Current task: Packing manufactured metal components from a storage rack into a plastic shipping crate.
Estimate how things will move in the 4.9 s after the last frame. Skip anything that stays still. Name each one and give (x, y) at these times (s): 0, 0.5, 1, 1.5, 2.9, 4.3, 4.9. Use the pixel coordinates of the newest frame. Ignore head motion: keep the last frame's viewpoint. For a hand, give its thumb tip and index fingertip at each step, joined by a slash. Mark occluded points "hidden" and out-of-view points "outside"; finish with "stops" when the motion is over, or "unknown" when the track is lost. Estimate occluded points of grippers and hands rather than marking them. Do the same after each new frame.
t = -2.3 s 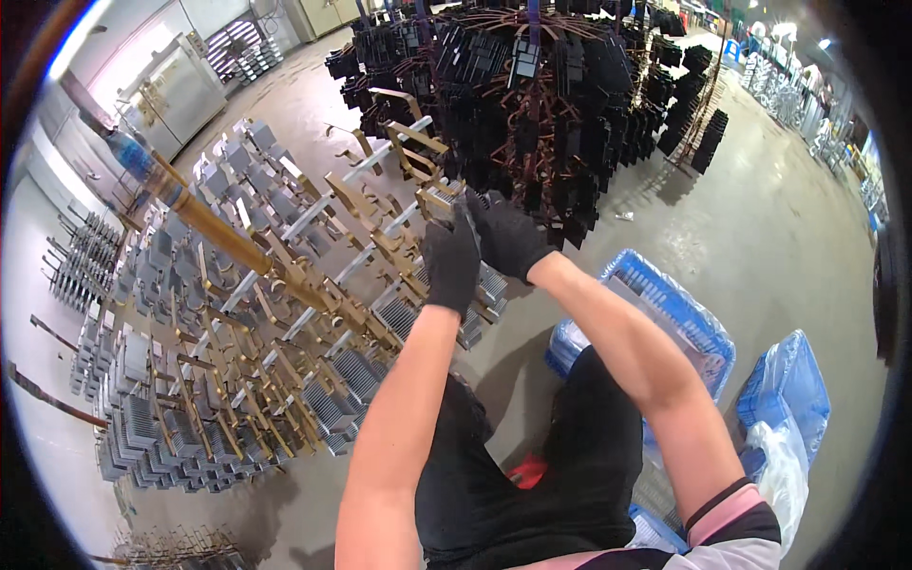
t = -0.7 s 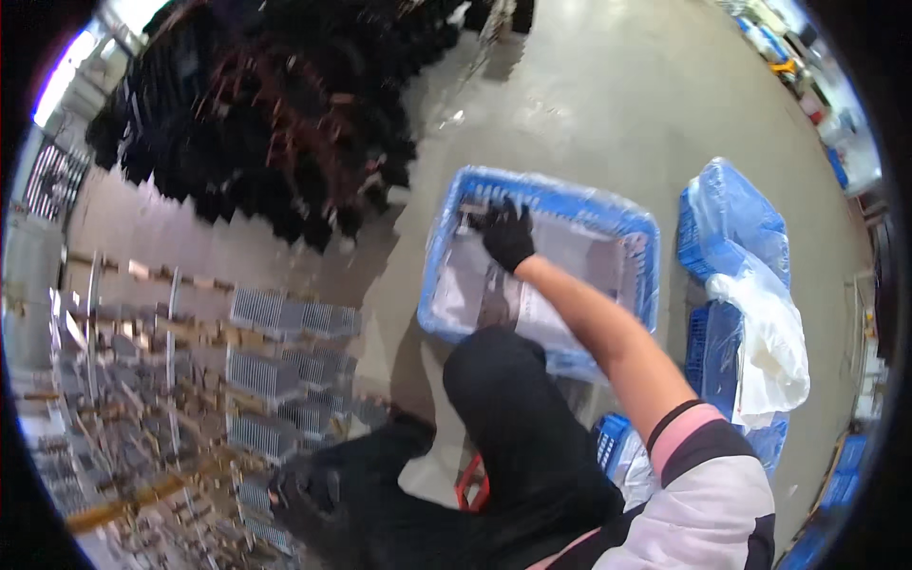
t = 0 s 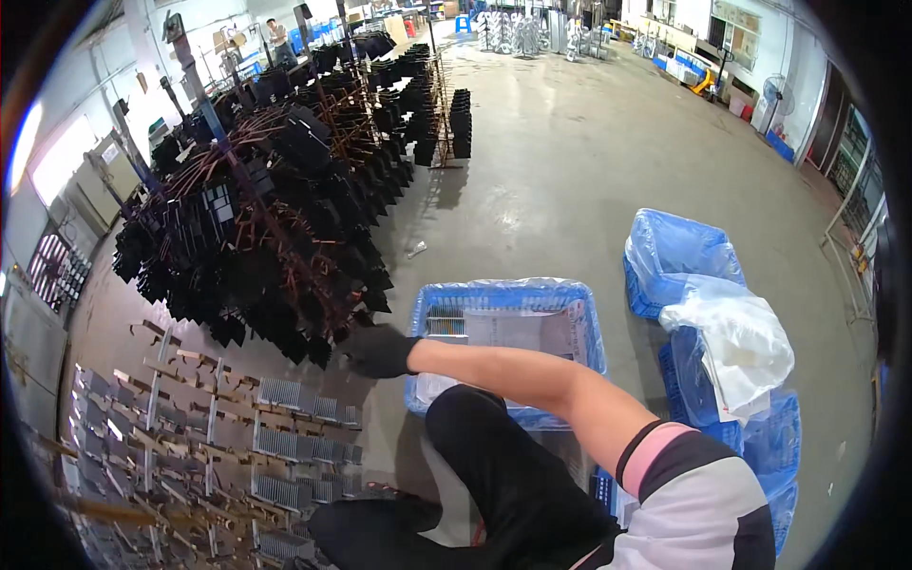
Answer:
silver finned heat sink: outside outside outside outside (436, 353) (444, 346) (444, 346)
silver finned heat sink: (285, 547) (285, 547) (285, 547) (285, 547) (285, 547) (291, 530) (304, 545)
left hand: (306, 561)/(289, 563) outside outside outside (336, 530)/(308, 529) (304, 543)/(301, 543) (307, 558)/(309, 564)
right hand: (351, 367)/(339, 353) (341, 460)/(332, 451) (340, 465)/(328, 451) (340, 453)/(326, 440) (461, 355)/(450, 329) (332, 490)/(306, 484) (329, 501)/(306, 483)

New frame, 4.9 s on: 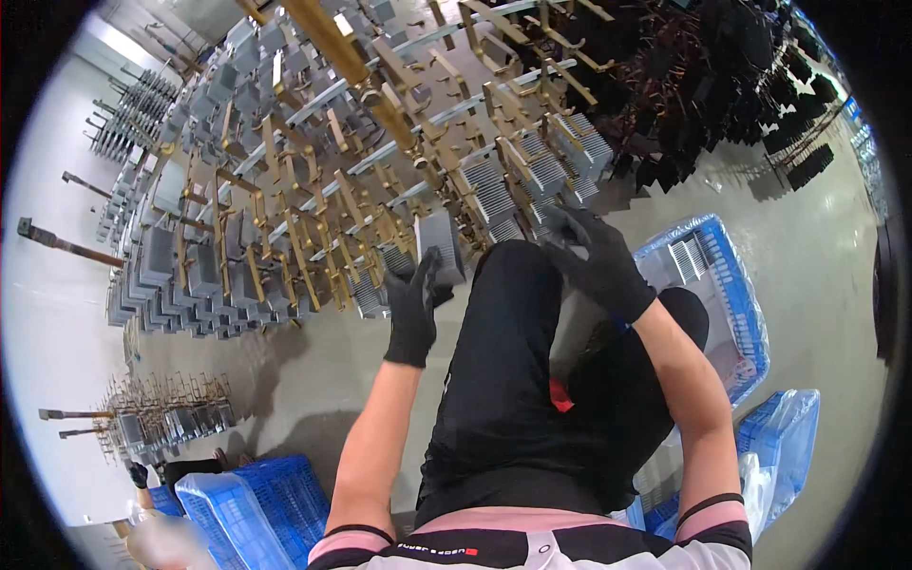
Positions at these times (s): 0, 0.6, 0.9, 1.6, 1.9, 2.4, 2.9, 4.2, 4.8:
silver finned heat sink: (439, 247) (685, 200) (664, 266) (673, 269) hidden hidden hidden (661, 267) (661, 267)
silver finned heat sink: (486, 190) (486, 190) (486, 190) (486, 190) (486, 190) (500, 186) (506, 207) (645, 277) (641, 274)
left hand: (433, 259)/(421, 263) (567, 276)/(545, 237) (525, 273)/(511, 251) (505, 244)/(489, 232) (466, 208)/(456, 219) (502, 217)/(483, 204) (494, 204)/(490, 212) (551, 258)/(545, 225) (532, 240)/(516, 222)
right hand: (549, 248)/(548, 212) (685, 249)/(716, 206) (667, 289)/(676, 260) (671, 285)/(673, 261) (664, 223)/(667, 198) (625, 244)/(622, 222) (621, 239)/(620, 216) (644, 295)/(652, 265) (652, 278)/(653, 261)

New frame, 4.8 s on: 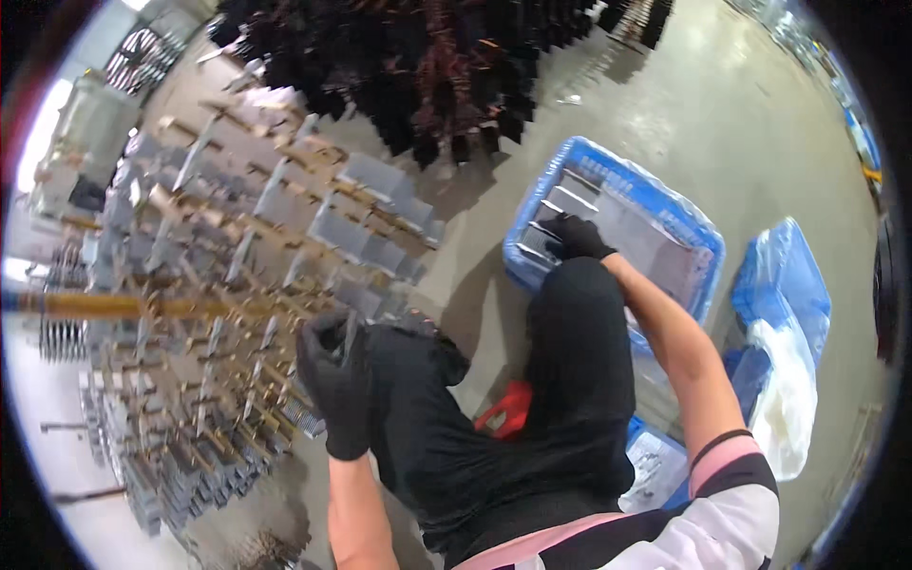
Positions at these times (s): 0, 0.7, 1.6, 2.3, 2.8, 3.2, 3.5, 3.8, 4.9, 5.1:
silver finned heat sink: (339, 232) (336, 231) (589, 162) (624, 194) stops
left hand: (369, 326)/(348, 316) (351, 237)/(359, 245) (357, 338)/(325, 317) (369, 340)/(342, 321) (375, 336)/(349, 319) (372, 338)/(349, 324) (370, 339)/(350, 330) (374, 341)/(356, 331) (344, 386)/(336, 388) (341, 421)/(339, 429)
right hand: (553, 238)/(545, 220) (363, 268)/(349, 223) (608, 198)/(595, 157) (631, 214)/(631, 185) (627, 214)/(632, 185) (601, 225)/(606, 207) (582, 211)/(583, 202) (584, 214)/(586, 203) (609, 180)/(608, 154) (548, 177)/(539, 148)

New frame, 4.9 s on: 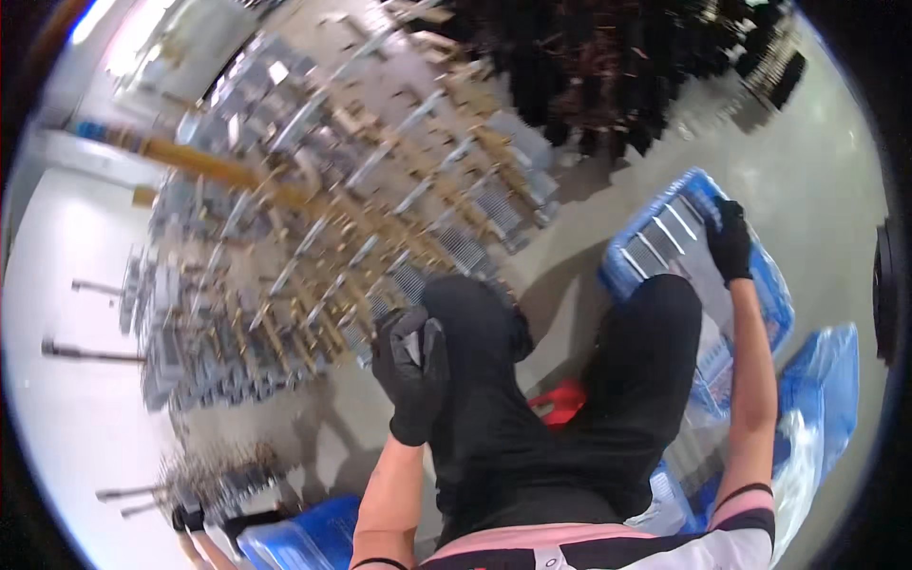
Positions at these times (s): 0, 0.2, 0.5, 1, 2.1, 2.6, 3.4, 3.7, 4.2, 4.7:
silver finned heat sink: (382, 304) (382, 304) (382, 304) (355, 346) (653, 262) (709, 255) (708, 249) stops
silver finned heat sink: (519, 140) (519, 140) (519, 140) (519, 140) (519, 140) (519, 140) (519, 140) (506, 139) (530, 128) (702, 256)
left hand: (430, 324)/(421, 324) (401, 361)/(395, 368) (368, 353)/(362, 360) (380, 338)/(374, 346) (555, 354)/(529, 320) (501, 298)/(487, 268) (507, 234)/(499, 220) (516, 172)/(513, 167) (515, 163)/(509, 169) (577, 219)/(565, 214)
right hand: (709, 220)/(714, 195) (665, 196)/(664, 168) (567, 254)/(561, 229) (582, 254)/(578, 233) (622, 316)/(676, 239) (704, 266)/(710, 244) (643, 203)/(650, 166) (518, 174)/(517, 124) (537, 143)/(555, 103) (707, 267)/(722, 236)

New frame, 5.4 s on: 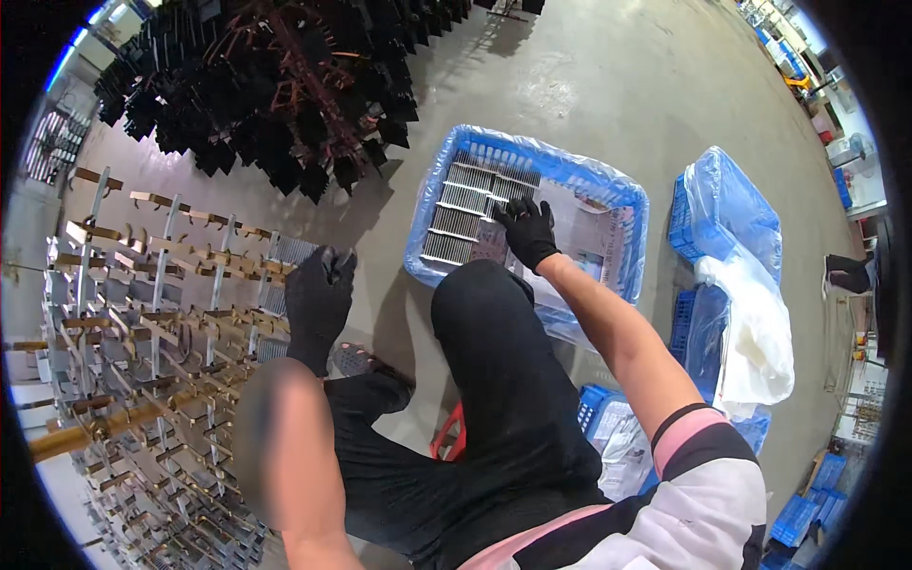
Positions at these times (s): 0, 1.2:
left hand: (343, 257)/(330, 270) (285, 441)/(292, 449)
right hand: (508, 232)/(492, 207) (362, 293)/(353, 278)

